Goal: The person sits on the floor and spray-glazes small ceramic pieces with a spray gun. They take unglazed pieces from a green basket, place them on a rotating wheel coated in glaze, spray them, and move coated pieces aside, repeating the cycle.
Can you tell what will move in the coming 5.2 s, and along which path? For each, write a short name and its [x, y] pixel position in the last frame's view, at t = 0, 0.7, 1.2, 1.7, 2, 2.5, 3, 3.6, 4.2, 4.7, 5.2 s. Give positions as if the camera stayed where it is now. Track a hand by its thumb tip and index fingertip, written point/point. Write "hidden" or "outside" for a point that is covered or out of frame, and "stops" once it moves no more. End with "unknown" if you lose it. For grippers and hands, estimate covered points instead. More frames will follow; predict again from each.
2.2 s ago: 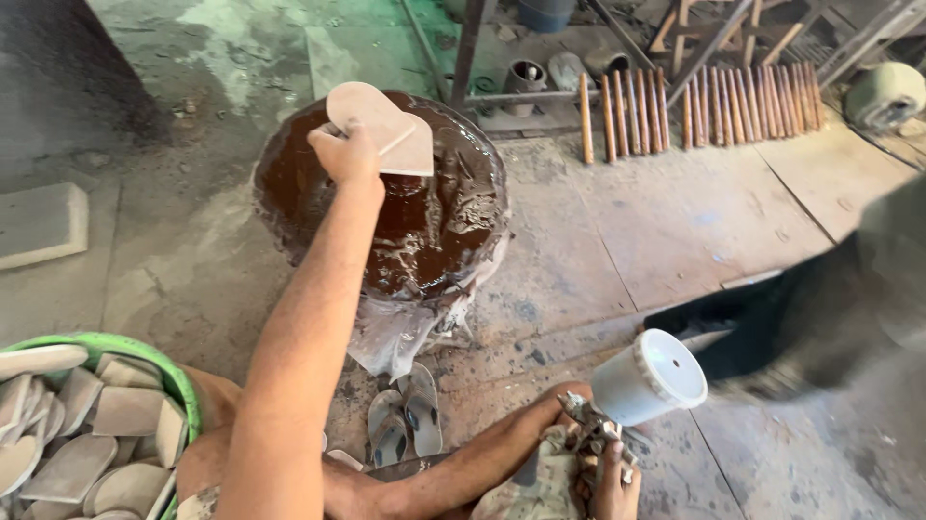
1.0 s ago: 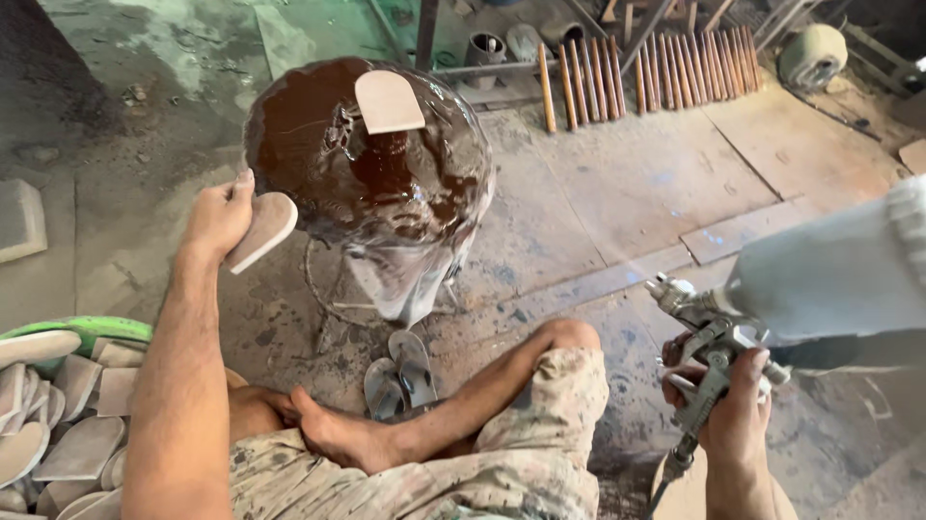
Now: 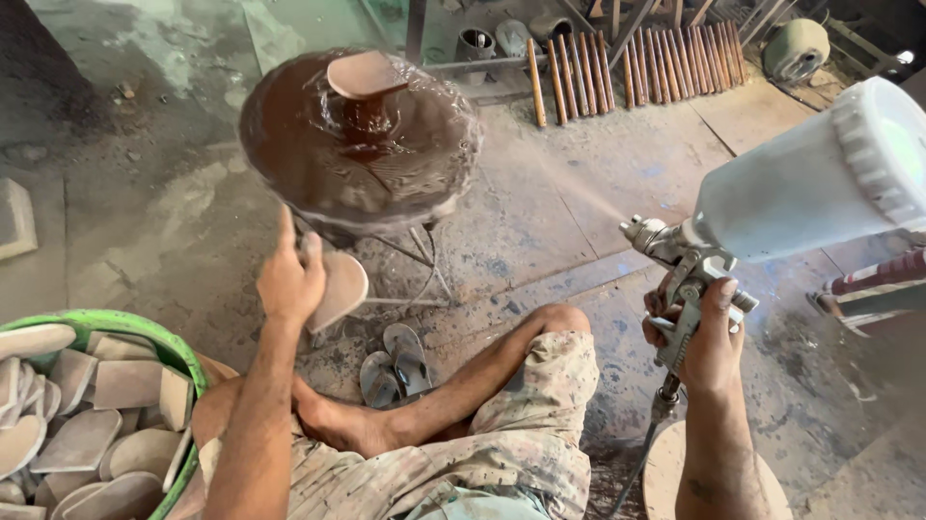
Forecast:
spray gun with white cup: [709, 260] [698, 257] [657, 262] [679, 206] [661, 182] [592, 270] [575, 317] stops
arch-shaped flat piece: [340, 289] [412, 319] [362, 319] [450, 305] [449, 337] [394, 349] [402, 337] [410, 336] [305, 282] [294, 116] [369, 87]
left hand: [319, 229]/[277, 192] [428, 271]/[389, 222] [368, 272]/[334, 221] [461, 262]/[425, 218] [442, 295]/[429, 290] [390, 367]/[378, 340] [394, 361]/[396, 349] [407, 367]/[407, 350] [309, 329]/[271, 301] [281, 161]/[271, 140] [334, 109]/[321, 107]
right hand: [739, 286]/[673, 287] [730, 278]/[666, 269] [692, 282]/[623, 288] [715, 220]/[651, 234] [684, 192]/[636, 215] [601, 291]/[583, 315] [584, 340]/[566, 350] [583, 332]/[568, 329] [579, 334]/[564, 338] [583, 339]/[569, 359] [584, 339]/[565, 346]

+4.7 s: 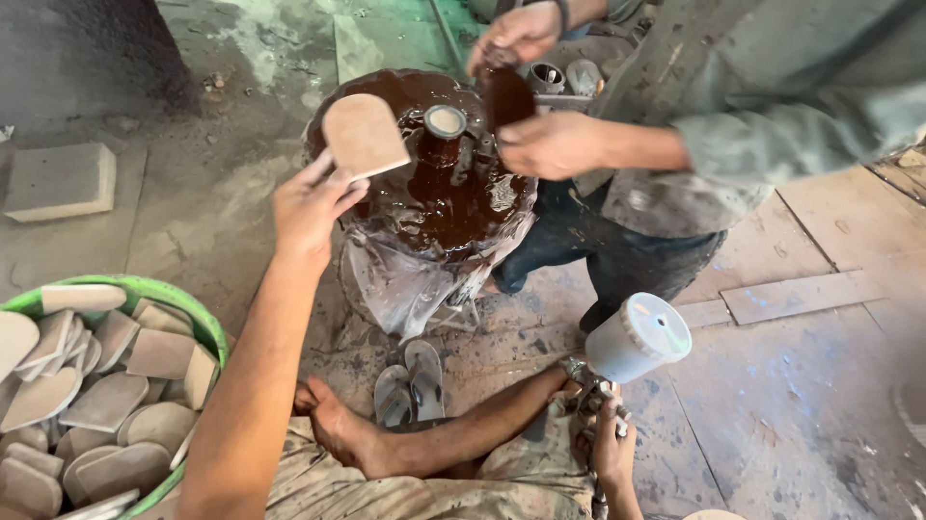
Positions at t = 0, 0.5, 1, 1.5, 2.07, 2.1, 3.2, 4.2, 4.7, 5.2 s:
spray gun with white cup: [605, 378] [607, 378] [727, 379] [757, 406] [767, 359] [768, 359] [763, 348] [735, 239] [636, 354] [638, 364]
glaze-coated rotating wheel: [422, 168] [422, 168] [418, 167] [421, 172] [419, 169] [419, 169] [407, 166] [401, 190] [407, 179] [407, 179]
arch-shaped flat piece: [365, 136] [438, 114] stops
left hand: [343, 174]/[337, 153] [402, 130]/[389, 126] [316, 154]/[317, 155] [356, 236]/[344, 211] [452, 280]/[437, 244] [442, 273]/[426, 238] [426, 299]/[414, 246] [506, 328]/[498, 279] [148, 451]/[129, 430] [117, 474]/[129, 442]
right hand: [613, 403]/[594, 421] [615, 404]/[592, 405] [754, 418]/[691, 392] [801, 440]/[706, 407] [807, 400]/[719, 385] [808, 396]/[721, 383] [799, 386]/[716, 355] [780, 269]/[713, 278] [655, 370]/[631, 363] [653, 385]/[655, 391]

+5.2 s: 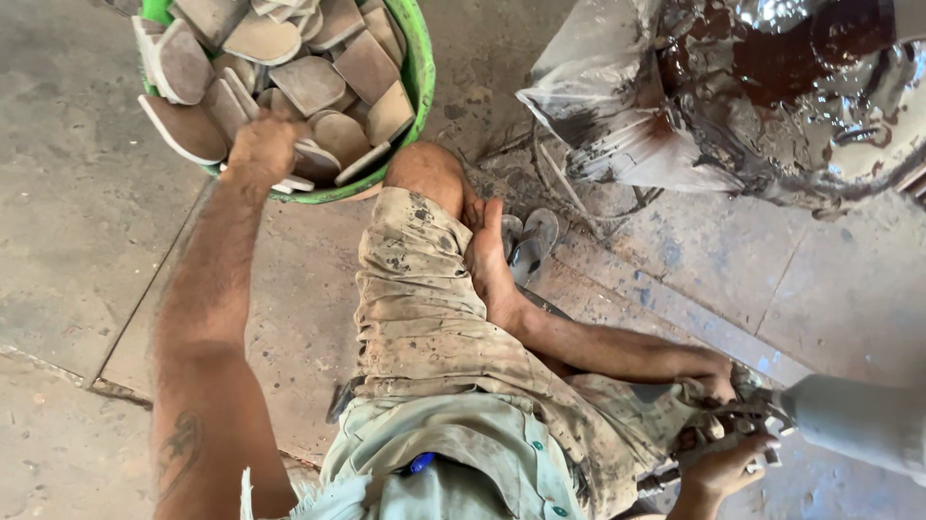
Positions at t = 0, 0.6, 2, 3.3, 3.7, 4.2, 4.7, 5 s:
spray gun with white cup: [774, 409] [776, 420] hidden [782, 411] [754, 415] [750, 417] [835, 470] outside
arch-shaped flat piece: hidden hidden [562, 127] [634, 104] [921, 5] outside stops
arch-shaped flat piece: hidden hidden [510, 124] [556, 94] outside outside outside outside
left hand: [293, 153]/[311, 132] [311, 114]/[284, 100] [506, 145]/[502, 128] [551, 137]/[526, 128] [783, 0]/outside outside outside outside
right hand: [779, 440]/[760, 436] [645, 307]/[600, 276] [498, 201]/[457, 189] [752, 401]/[721, 372] [742, 439]/[714, 413] [735, 441]/[699, 415] [844, 511]/[786, 465] outside/[871, 512]

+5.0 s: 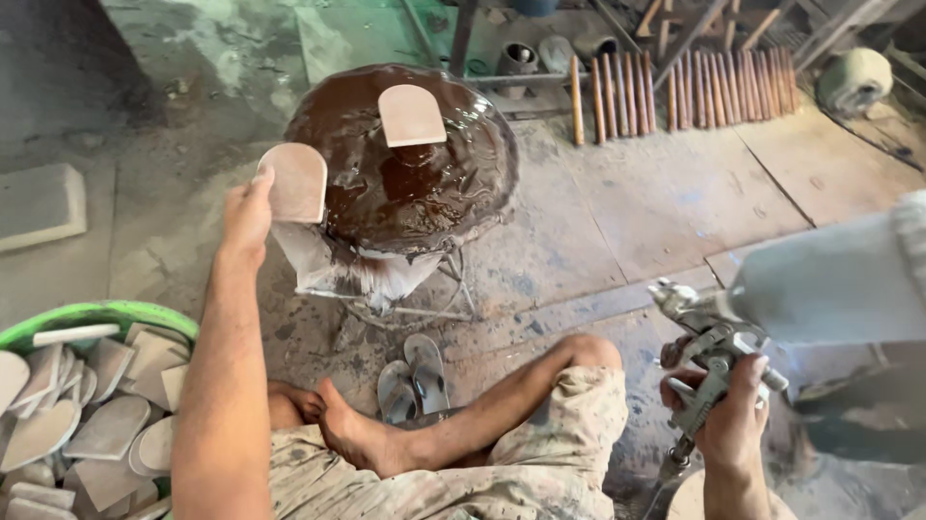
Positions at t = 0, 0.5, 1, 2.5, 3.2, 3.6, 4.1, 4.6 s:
spray gun with white cup: [731, 332] [759, 355] [758, 320] [710, 237] [692, 197] [628, 319] [596, 350] [602, 349]
arch-shaped flat piece: [294, 183] [386, 277] [432, 299] [463, 298] [489, 309] [373, 351] [390, 339] [399, 340]
left hand: [269, 170]/[284, 182] [350, 263]/[366, 272] [402, 278]/[396, 258] [467, 291]/[455, 284] [481, 295]/[470, 289] [368, 358]/[374, 352] [392, 354]/[388, 339] [389, 359]/[391, 352]
right hand: [766, 361]/[696, 350] [791, 385]/[718, 362] [794, 353]/[716, 350] [757, 245]/[673, 255] [716, 220]/[663, 216] [641, 339]/[622, 370] [604, 377]/[592, 396] [610, 373]/[595, 395]

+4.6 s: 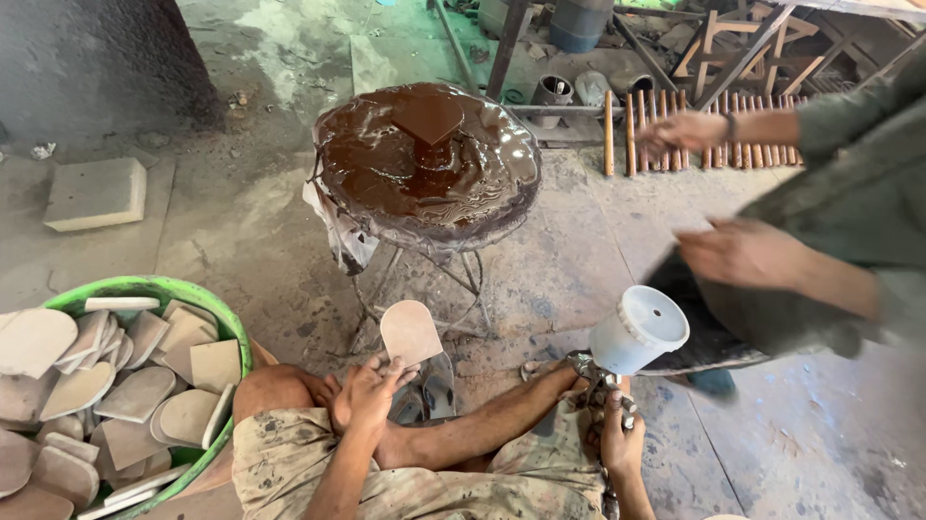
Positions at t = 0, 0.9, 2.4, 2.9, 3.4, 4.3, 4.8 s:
spray gun with white cup: [611, 368] [614, 372] [739, 378] [752, 379] [753, 368] [753, 307] [726, 250]
arch-shaped flat piece: [411, 332] [329, 140] [439, 117] stops
left hand: [401, 357]/[403, 351] [319, 171]/[300, 148] [438, 274]/[407, 236] [453, 255]/[447, 229] [449, 286]/[415, 244] [403, 262]/[366, 214] [469, 294]/[437, 249]
right hand: [617, 392]/[600, 414] [621, 397]/[600, 412] [774, 411]/[697, 391] [790, 407]/[718, 391] [794, 393]/[709, 381] [783, 329]/[713, 320] [769, 266]/[690, 279]

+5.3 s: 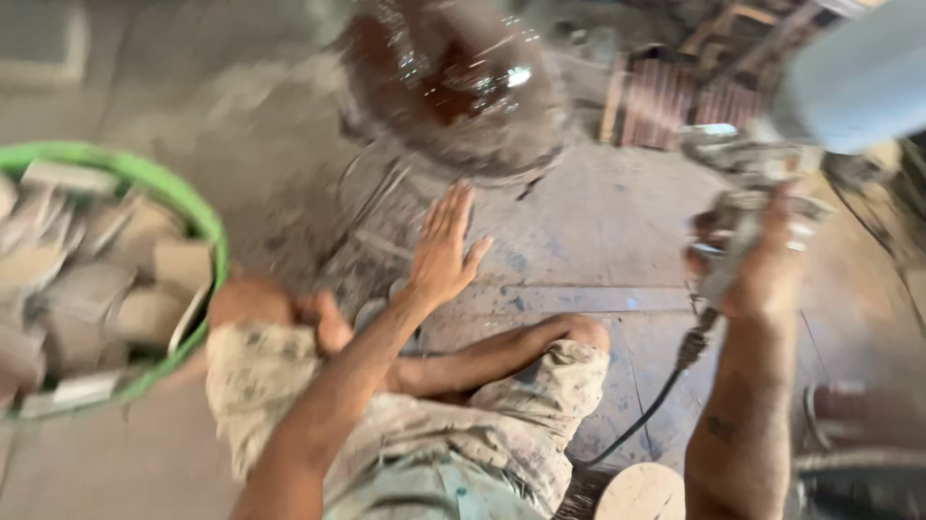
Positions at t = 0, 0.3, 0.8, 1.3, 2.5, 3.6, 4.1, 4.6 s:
spray gun with white cup: [767, 166] [695, 259] [616, 318] [602, 317] [603, 313] [591, 331] [592, 324] [597, 326]
glaze-coated rotating wheel: [456, 87] [469, 100] stops
arch-shaped flat piece: hidden hidden hidden hidden [142, 296] [484, 29] [479, 34] [473, 32]
arch-shaped flat piece: hidden hidden hidden hidden [163, 333] [439, 16] [436, 27] [431, 170]
left hand: [485, 241]/[464, 191] [333, 242]/[302, 215] [98, 286]/[54, 274] [89, 298]/[21, 293] [127, 296]/[122, 301] [443, 43]/[467, 25] [441, 58]/[464, 47] [435, 180]/[418, 148]
right hand: [804, 193]/[745, 193] [686, 252]/[688, 219] [629, 336]/[598, 326] [613, 333]/[590, 329] [609, 335]/[596, 332] [595, 348]/[569, 361] [599, 346]/[566, 352] [606, 343]/[572, 350]

